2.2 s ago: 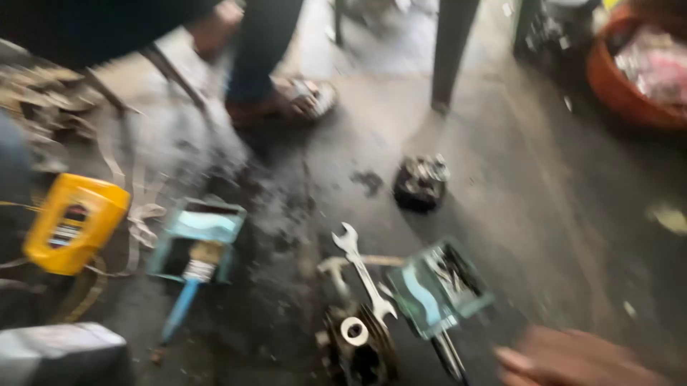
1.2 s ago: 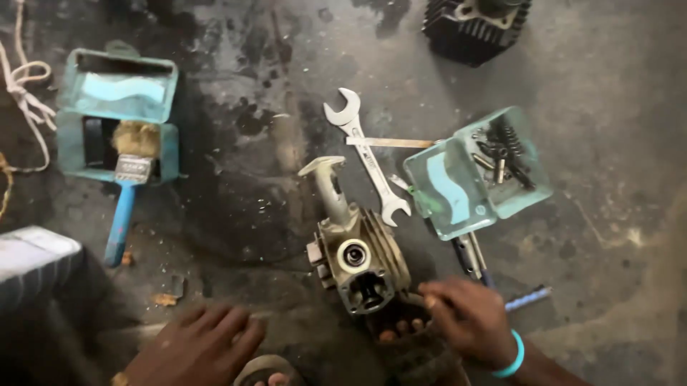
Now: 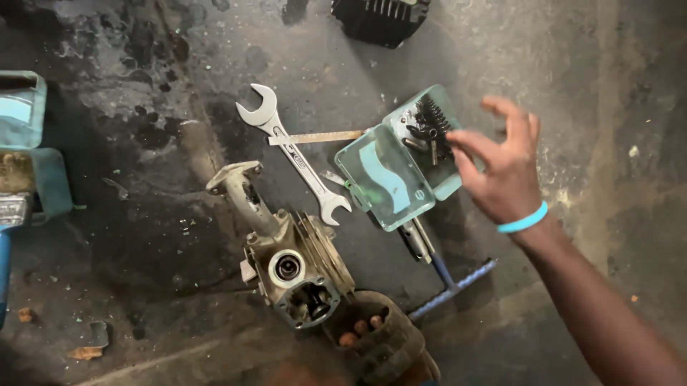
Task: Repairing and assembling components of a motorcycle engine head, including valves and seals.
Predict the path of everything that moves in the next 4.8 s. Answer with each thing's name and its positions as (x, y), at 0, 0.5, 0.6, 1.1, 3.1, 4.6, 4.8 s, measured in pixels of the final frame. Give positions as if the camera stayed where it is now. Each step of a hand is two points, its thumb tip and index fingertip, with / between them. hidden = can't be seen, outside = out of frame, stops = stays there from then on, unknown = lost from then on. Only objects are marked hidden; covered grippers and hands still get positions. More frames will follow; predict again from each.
right hand: (455, 156)/(451, 139) (448, 143)/(434, 128) (449, 142)/(440, 130) (396, 195)/(390, 191) (422, 183)/(422, 178) (416, 143)/(415, 138) (386, 172)/(389, 169)

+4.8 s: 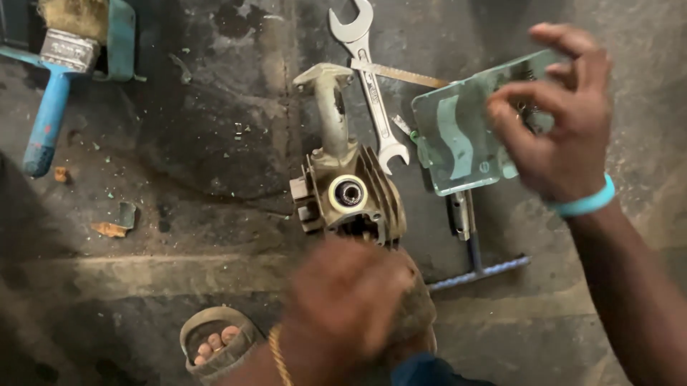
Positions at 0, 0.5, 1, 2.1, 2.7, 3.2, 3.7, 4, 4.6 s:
motorcycle cylinder head with intake pipe: (349, 196) (345, 210) (343, 211) (365, 184) (336, 160) (333, 156) (325, 157) (322, 163) (318, 163)
left hand: (408, 294)/(406, 274) (358, 242)/(340, 182) (353, 233)/(339, 183) (366, 217)/(362, 181) (373, 220)/(371, 183) (372, 219)/(372, 180) (368, 217)/(365, 183) (367, 221)/(364, 187) (358, 215)/(355, 183)
right hand: (488, 109)/(494, 107) (363, 204)/(357, 188) (359, 207)/(355, 185) (565, 144)/(555, 134) (502, 165)/(507, 151) (515, 157)/(511, 143) (474, 185)/(472, 165) (476, 183)/(474, 166) (484, 184)/(487, 175)

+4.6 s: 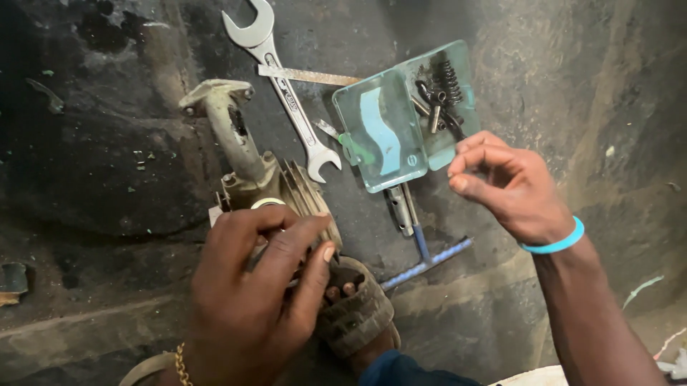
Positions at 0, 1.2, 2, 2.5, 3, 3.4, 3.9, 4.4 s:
motorcycle cylinder head with intake pipe: (274, 202) (219, 259) (230, 260) (235, 257) stops
left hand: (328, 255)/(321, 221) (241, 283)/(200, 237) (221, 255)/(218, 232) (224, 254)/(221, 234) (227, 253)/(224, 234) (229, 254)/(225, 234) (226, 252)/(223, 232) (223, 255)/(217, 237)
right hand: (450, 186)/(452, 176) (258, 238)/(220, 237) (263, 245)/(222, 248) (277, 241)/(236, 239) (279, 251)/(237, 243) (275, 255)/(235, 243) (285, 256)/(235, 245) (246, 246)/(237, 205)

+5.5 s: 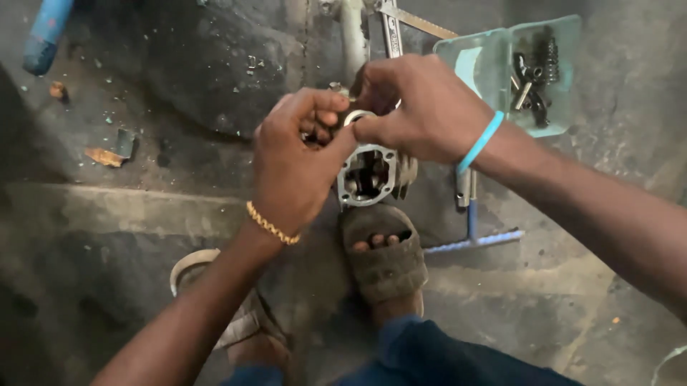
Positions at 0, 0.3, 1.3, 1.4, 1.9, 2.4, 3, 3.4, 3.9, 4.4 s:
motorcycle cylinder head with intake pipe: (367, 145) (373, 135) (360, 113) (364, 115) (360, 118) (350, 119) (354, 120) (348, 117) (340, 95) (344, 87)
left hand: (365, 126)/(346, 104) (362, 128)/(332, 92) (361, 134)/(325, 52) (362, 136)/(331, 53) (361, 158)/(334, 71) (351, 154)/(328, 73) (358, 154)/(327, 77) (354, 148)/(320, 67) (350, 131)/(309, 50) (357, 124)/(292, 56)
right hand: (368, 127)/(375, 104) (393, 124)/(380, 96) (364, 125)/(387, 64) (376, 130)/(399, 73) (386, 130)/(390, 97) (366, 139)/(370, 97) (367, 126)/(371, 86) (359, 120)/(366, 80) (352, 96)/(354, 49) (347, 83)/(350, 32)

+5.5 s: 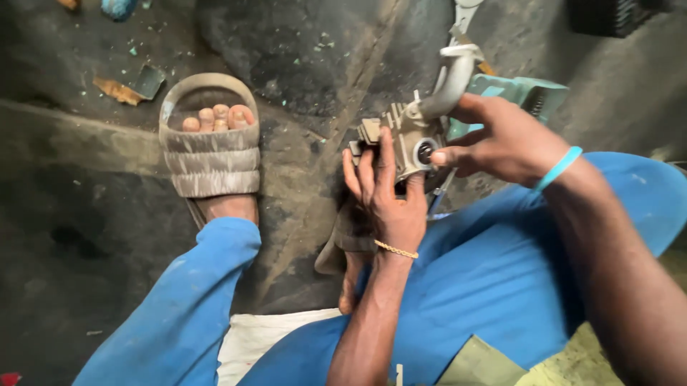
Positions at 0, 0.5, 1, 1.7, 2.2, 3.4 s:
motorcycle cylinder head with intake pipe: (413, 145) (413, 147) (413, 156) (408, 158) (413, 156) (400, 157)
left hand: (422, 168)/(385, 132) (418, 167)/(382, 131) (417, 166)/(384, 128) (412, 172)/(381, 133) (415, 165)/(382, 130) (401, 166)/(379, 130)
right hand: (431, 159)/(426, 114) (438, 160)/(428, 113) (434, 162)/(440, 110) (427, 164)/(437, 118) (429, 161)/(445, 123) (595, 182)/(622, 114)

